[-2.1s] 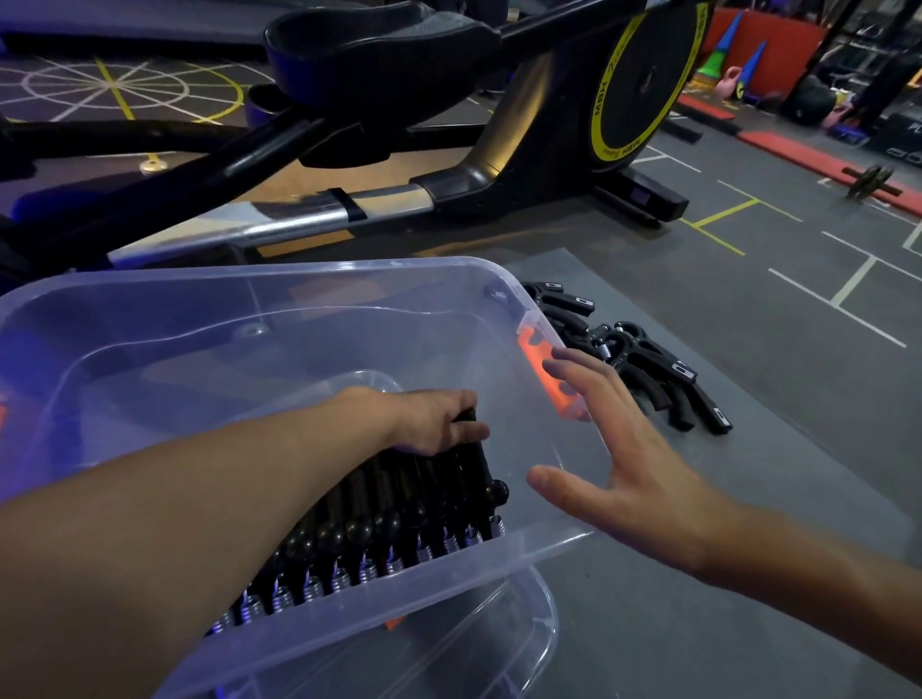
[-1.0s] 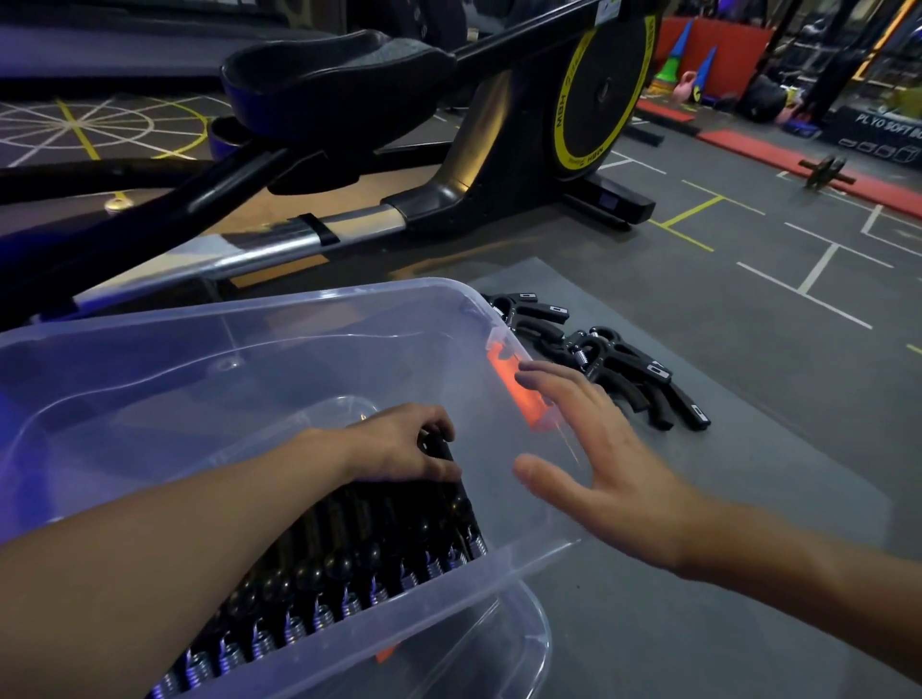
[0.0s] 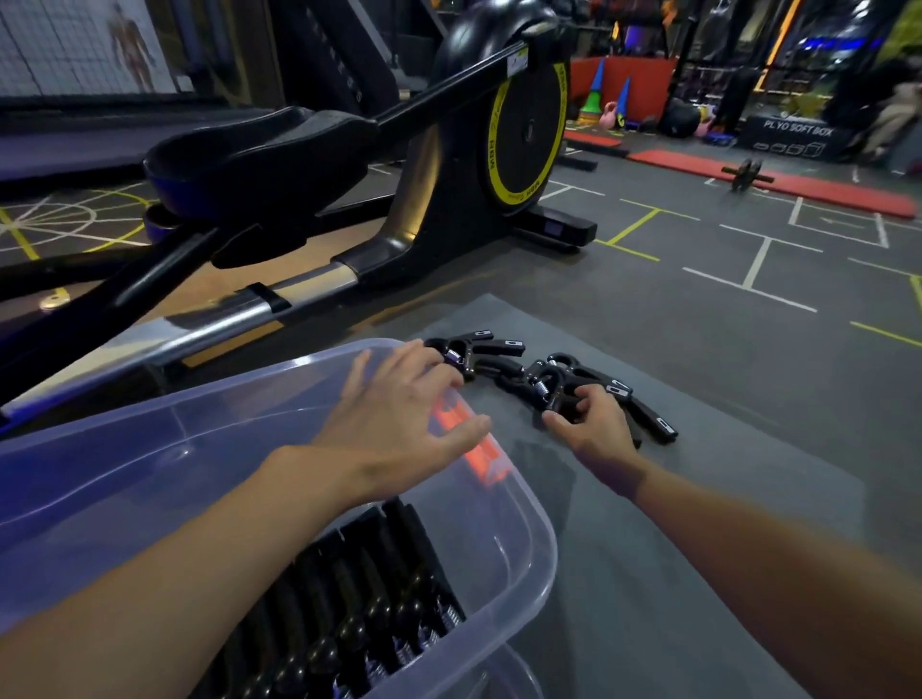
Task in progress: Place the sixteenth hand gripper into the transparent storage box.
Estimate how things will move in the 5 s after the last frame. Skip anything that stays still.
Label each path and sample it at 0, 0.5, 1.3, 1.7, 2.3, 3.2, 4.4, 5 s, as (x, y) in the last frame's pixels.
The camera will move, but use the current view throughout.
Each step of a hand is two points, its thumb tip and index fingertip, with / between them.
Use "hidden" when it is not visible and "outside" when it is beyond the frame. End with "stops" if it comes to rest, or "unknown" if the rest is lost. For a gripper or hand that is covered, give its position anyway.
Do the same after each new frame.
black hand gripper: (571, 386) (571, 386) (572, 373) (477, 315) (304, 429) (203, 531) (213, 576) (209, 579)
left hand: (486, 418)/(469, 387) (487, 417)/(472, 383) (464, 409)/(468, 378) (383, 387)/(398, 323) (200, 477)/(203, 459) (25, 514)/(87, 439) outside/(0, 442) outside
right hand: (539, 416)/(570, 398) (563, 438)/(592, 411) (596, 380)/(600, 381) (524, 320)/(538, 324) (314, 425)/(326, 408) (182, 537)/(175, 521) (191, 587)/(194, 575) (153, 613)/(184, 578)

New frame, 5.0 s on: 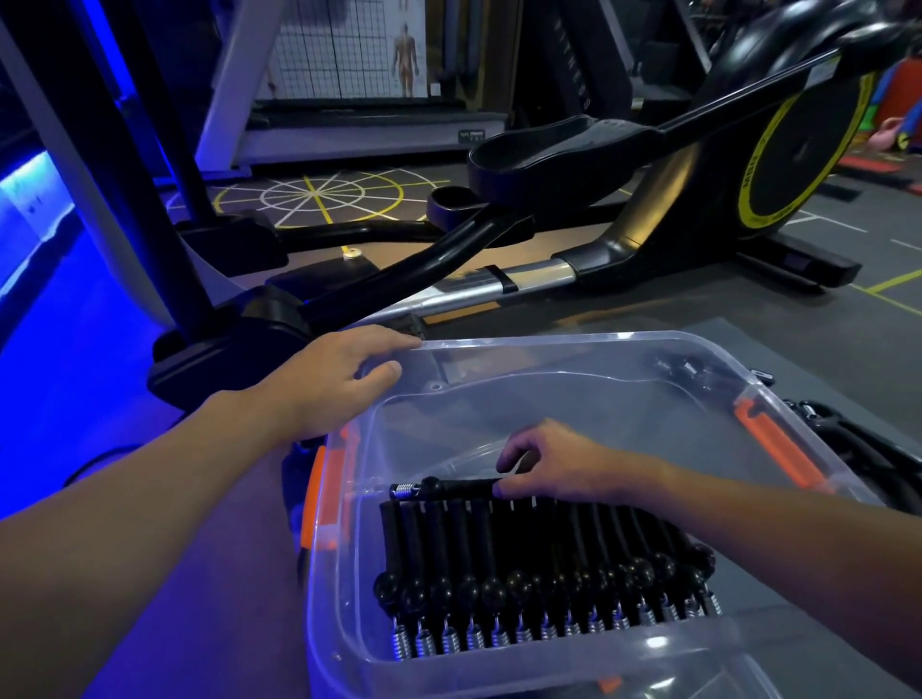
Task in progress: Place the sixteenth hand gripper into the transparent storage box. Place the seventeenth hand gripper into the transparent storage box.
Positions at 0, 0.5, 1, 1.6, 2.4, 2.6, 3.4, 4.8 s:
black hand gripper: hidden hidden outside (904, 431) outside outside (688, 322) (489, 419)
left hand: (398, 364)/(424, 344) (622, 329)/(618, 321) (865, 436)/(800, 388) (852, 427)/(798, 396) (835, 390)/(786, 370) (793, 361)/(762, 344) (615, 345)/(618, 312) (417, 373)/(425, 364)
right hand: (490, 490)/(501, 476) (774, 332)/(774, 348) (882, 511)/(884, 515) (854, 452)/(870, 448) outside outside (720, 313)/(725, 307) (539, 409)/(525, 402)

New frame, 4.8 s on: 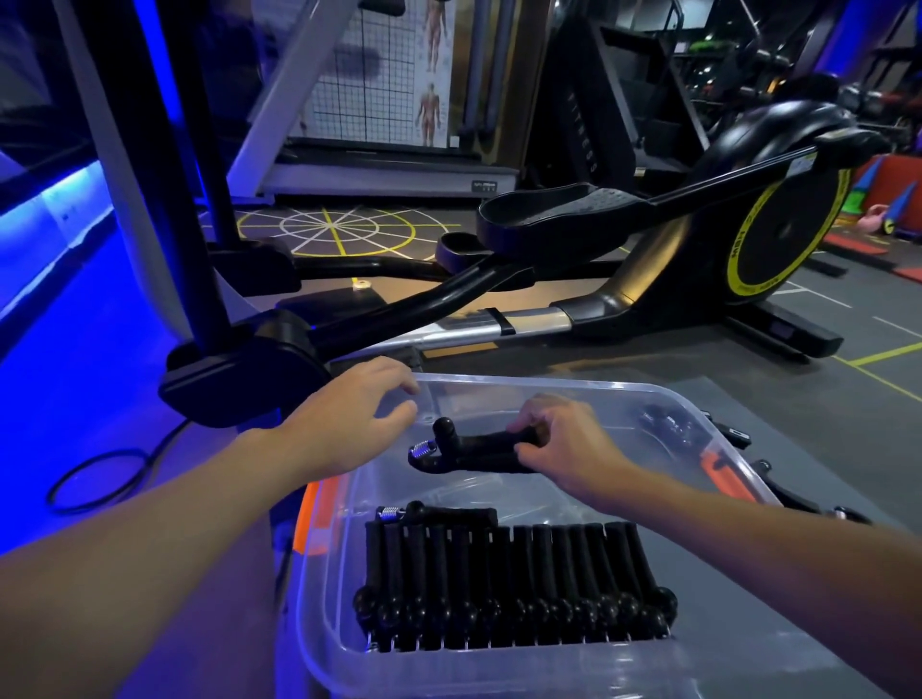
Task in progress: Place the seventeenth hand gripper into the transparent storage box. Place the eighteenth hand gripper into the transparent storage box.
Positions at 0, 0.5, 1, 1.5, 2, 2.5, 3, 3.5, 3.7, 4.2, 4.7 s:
black hand gripper: (475, 450) (439, 484) (445, 496) (449, 496) (459, 499) stops
black hand gripper: (798, 494) (798, 494) (798, 494) (798, 494) (798, 494) (798, 494) (798, 494) (798, 494) (795, 498) (804, 529) (873, 459)
left hand: (414, 401)/(422, 394) (407, 400)/(419, 405) (410, 403)/(422, 407) (409, 405)/(420, 407) (419, 403)/(421, 402) (640, 410)/(625, 402) (805, 500)/(752, 447) (805, 500)/(756, 453) (811, 500)/(759, 453) (810, 502)/(757, 453) (769, 448)/(746, 424)
right hand: (522, 445)/(510, 438) (480, 483)/(470, 478) (475, 502)/(476, 497) (472, 512)/(470, 487) (505, 514)/(497, 483) (772, 424)/(765, 415) (794, 548)/(804, 528) (760, 540)/(772, 525) (761, 533)/(749, 517) (768, 560)/(787, 558) (848, 470)/(869, 458)

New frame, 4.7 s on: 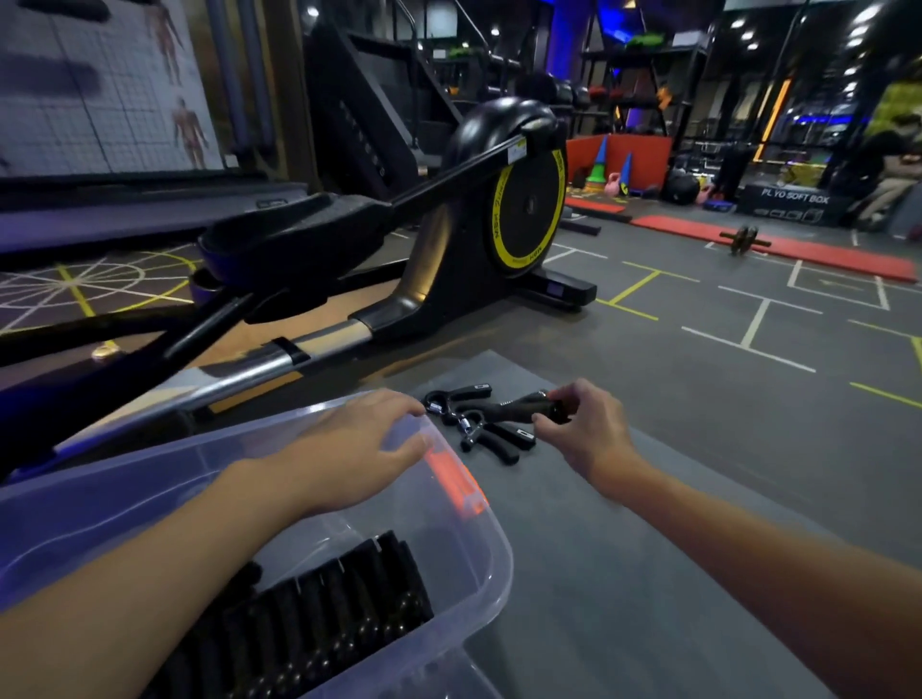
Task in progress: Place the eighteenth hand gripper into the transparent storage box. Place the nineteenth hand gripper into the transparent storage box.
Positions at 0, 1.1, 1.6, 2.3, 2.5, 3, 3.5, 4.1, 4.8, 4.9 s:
black hand gripper: (521, 411) (229, 481) (264, 507) (317, 544) (319, 550) (322, 553) (323, 553) stops
left hand: (435, 432)/(432, 411) (229, 423)/(247, 403) (269, 500)/(252, 473) (313, 549)/(297, 529) (304, 562)/(298, 541) (305, 565)/(300, 548) (307, 572)/(301, 549) (384, 452)/(378, 446) (481, 461)/(462, 433) (479, 462)/(463, 434)
right hand: (534, 418)/(545, 402) (323, 500)/(312, 468) (409, 491)/(412, 421) (398, 500)/(416, 412) (398, 499)/(416, 413) (403, 493)/(417, 415) (402, 491)/(416, 414) (485, 441)/(487, 431) (597, 488)/(599, 479) (596, 490)/(597, 482)

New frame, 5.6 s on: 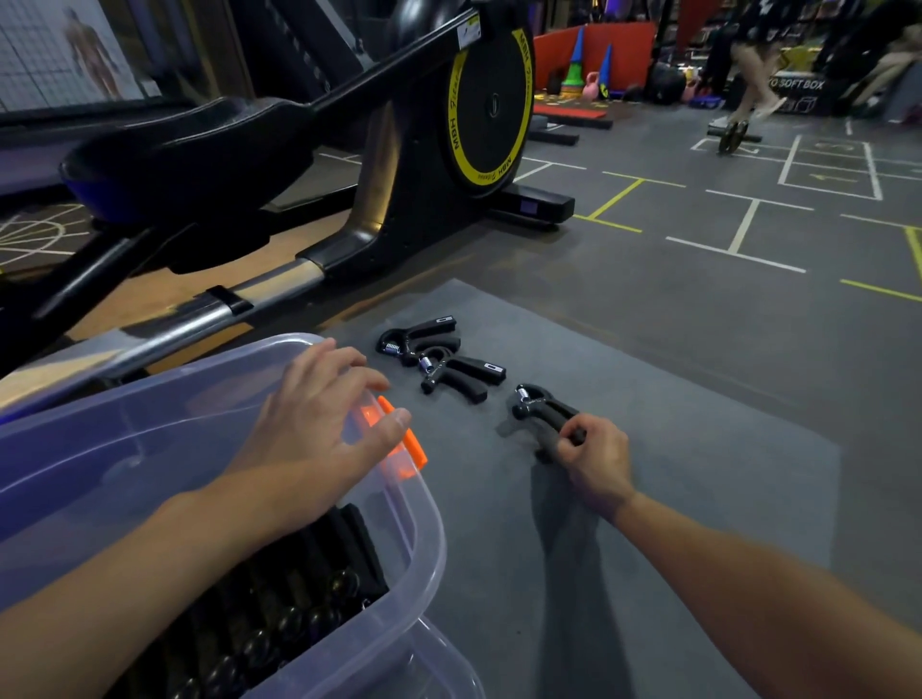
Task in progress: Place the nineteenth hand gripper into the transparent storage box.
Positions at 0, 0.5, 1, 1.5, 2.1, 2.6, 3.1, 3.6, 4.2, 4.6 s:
black hand gripper: (547, 414) (488, 367) (306, 319) (196, 377) (182, 464) (244, 475) (263, 504) (270, 502) (273, 500) (279, 503)
left hand: (400, 412)/(394, 379) (377, 394)/(375, 378) (235, 338)/(212, 272) (110, 390)/(100, 339) (110, 481)/(96, 455) (196, 493)/(175, 478) (211, 517)/(209, 512) (211, 532)/(232, 497) (215, 522)/(225, 499) (254, 406)/(263, 392)
right hand: (562, 447)/(557, 444) (504, 371)/(502, 364) (341, 292)/(337, 277) (221, 344)/(198, 335) (249, 444)/(240, 371) (289, 464)/(267, 382) (300, 465)/(271, 381) (303, 464)/(269, 384) (304, 463)/(274, 381) (316, 442)/(290, 377)

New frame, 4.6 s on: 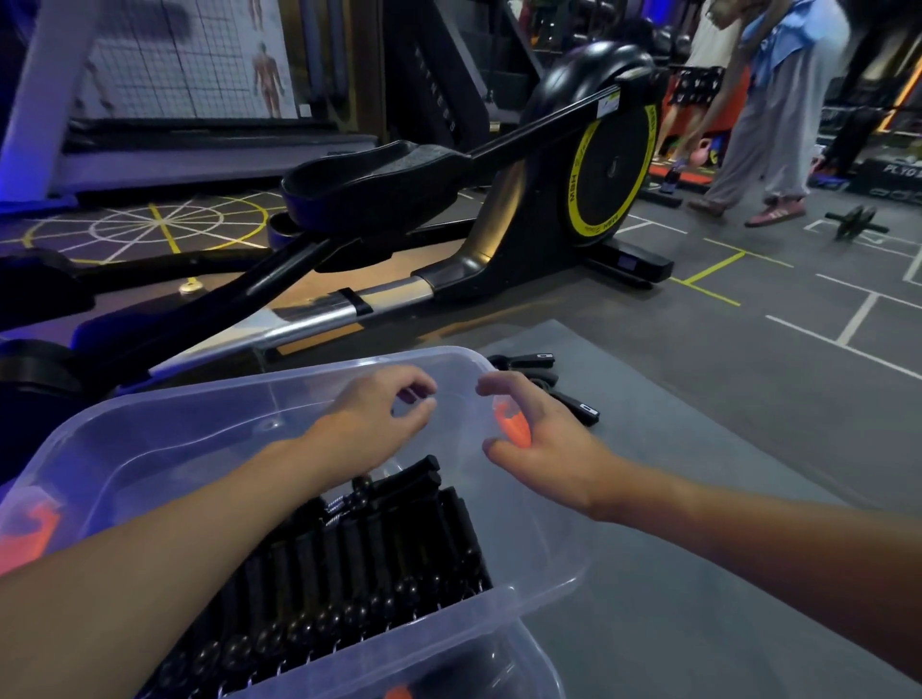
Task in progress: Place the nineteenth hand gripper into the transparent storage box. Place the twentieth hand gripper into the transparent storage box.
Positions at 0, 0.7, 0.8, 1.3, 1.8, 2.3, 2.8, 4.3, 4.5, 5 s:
black hand gripper: (572, 405) (572, 405) (572, 405) (553, 402) (576, 405) (580, 338) (458, 348) (255, 543) (256, 546) (256, 556)
left hand: (432, 399)/(439, 390) (521, 399)/(495, 361) (525, 400)/(498, 362) (524, 399)/(501, 363) (523, 397)/(499, 363) (493, 362)/(486, 335) (418, 368)/(418, 329) (249, 635)/(269, 504) (247, 633)/(267, 510) (237, 617)/(268, 509)
right hand: (487, 437)/(473, 383) (586, 417)/(590, 401) (584, 419)/(588, 406) (557, 438)/(568, 421) (588, 406)/(604, 391) (608, 325)/(625, 288) (509, 323)/(530, 267) (322, 567)/(313, 471) (315, 573)/(309, 475) (314, 587)/(308, 487)

